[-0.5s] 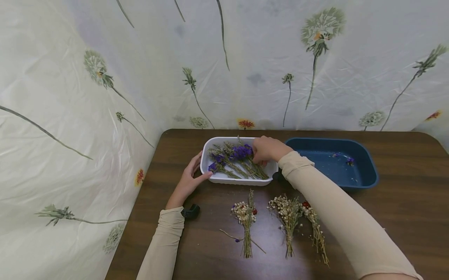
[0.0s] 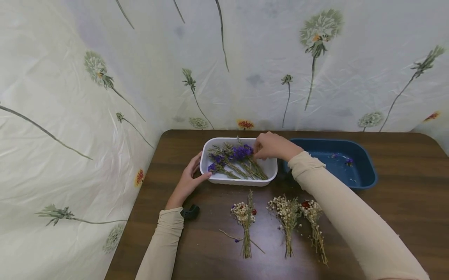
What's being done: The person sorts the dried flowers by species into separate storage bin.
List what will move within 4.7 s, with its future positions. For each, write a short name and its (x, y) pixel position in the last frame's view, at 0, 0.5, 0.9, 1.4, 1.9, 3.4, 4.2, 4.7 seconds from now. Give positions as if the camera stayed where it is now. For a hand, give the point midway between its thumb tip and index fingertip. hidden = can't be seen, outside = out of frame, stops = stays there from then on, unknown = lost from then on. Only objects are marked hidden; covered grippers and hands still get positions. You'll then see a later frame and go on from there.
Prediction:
left hand: (216, 161) (212, 163) (208, 171) (231, 196) (251, 221) stops
right hand: (262, 157) (288, 146) (325, 148) (372, 159) (372, 168) (374, 169) stops

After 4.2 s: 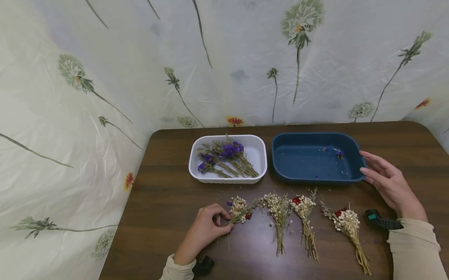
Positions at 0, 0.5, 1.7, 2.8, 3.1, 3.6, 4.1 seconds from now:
white and red dried flower bunch: (236, 215) (237, 214) (238, 209) (249, 193) (252, 187) (264, 173) (279, 160)
left hand: (240, 220) (241, 220) (242, 215) (252, 199) (255, 194) (266, 181) (280, 167)

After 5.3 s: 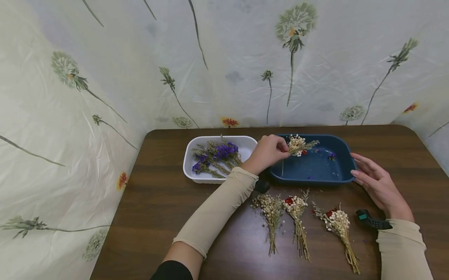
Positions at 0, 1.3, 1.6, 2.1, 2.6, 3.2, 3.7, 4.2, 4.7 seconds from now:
white and red dried flower bunch: (294, 148) (296, 156) stops
left hand: (296, 154) (296, 159) (296, 158) (300, 158) (292, 158) (285, 172) (281, 188) (279, 215) (278, 225)

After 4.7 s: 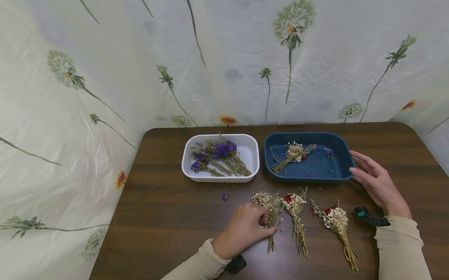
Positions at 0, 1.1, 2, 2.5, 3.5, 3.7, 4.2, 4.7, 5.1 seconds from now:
white baby's breath bunch: (272, 215) (261, 206) (264, 206) (264, 204) (266, 196) (268, 193) (277, 186) (282, 181) (284, 167)
left hand: (278, 223) (261, 211) (262, 211) (262, 210) (262, 202) (264, 199) (272, 192) (277, 187) (279, 175)

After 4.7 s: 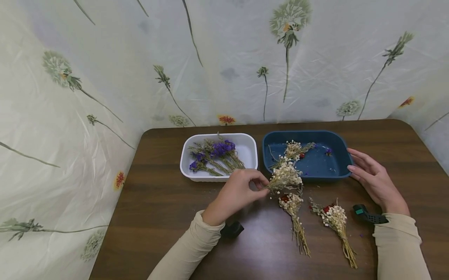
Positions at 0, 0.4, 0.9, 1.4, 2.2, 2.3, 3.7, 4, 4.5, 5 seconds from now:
white baby's breath bunch: (281, 180) (283, 166) (286, 154) (293, 148) (297, 144) (297, 145) (300, 155) stops
left hand: (276, 186) (278, 174) (282, 162) (289, 154) (295, 149) (295, 151) (299, 160) (299, 158) (298, 155) (292, 159)

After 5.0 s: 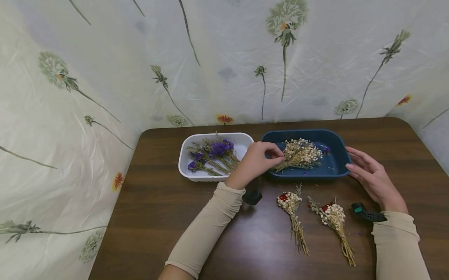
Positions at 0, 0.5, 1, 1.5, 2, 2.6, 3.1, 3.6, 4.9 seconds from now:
white and red dried flower bunch: (293, 212) (293, 212) (293, 212) (293, 212) (290, 210) (284, 204) (284, 203) (284, 201) (278, 190)
left hand: (290, 158) (296, 183) (297, 206) (297, 216) (293, 213) (285, 204) (284, 204) (284, 202) (278, 194)

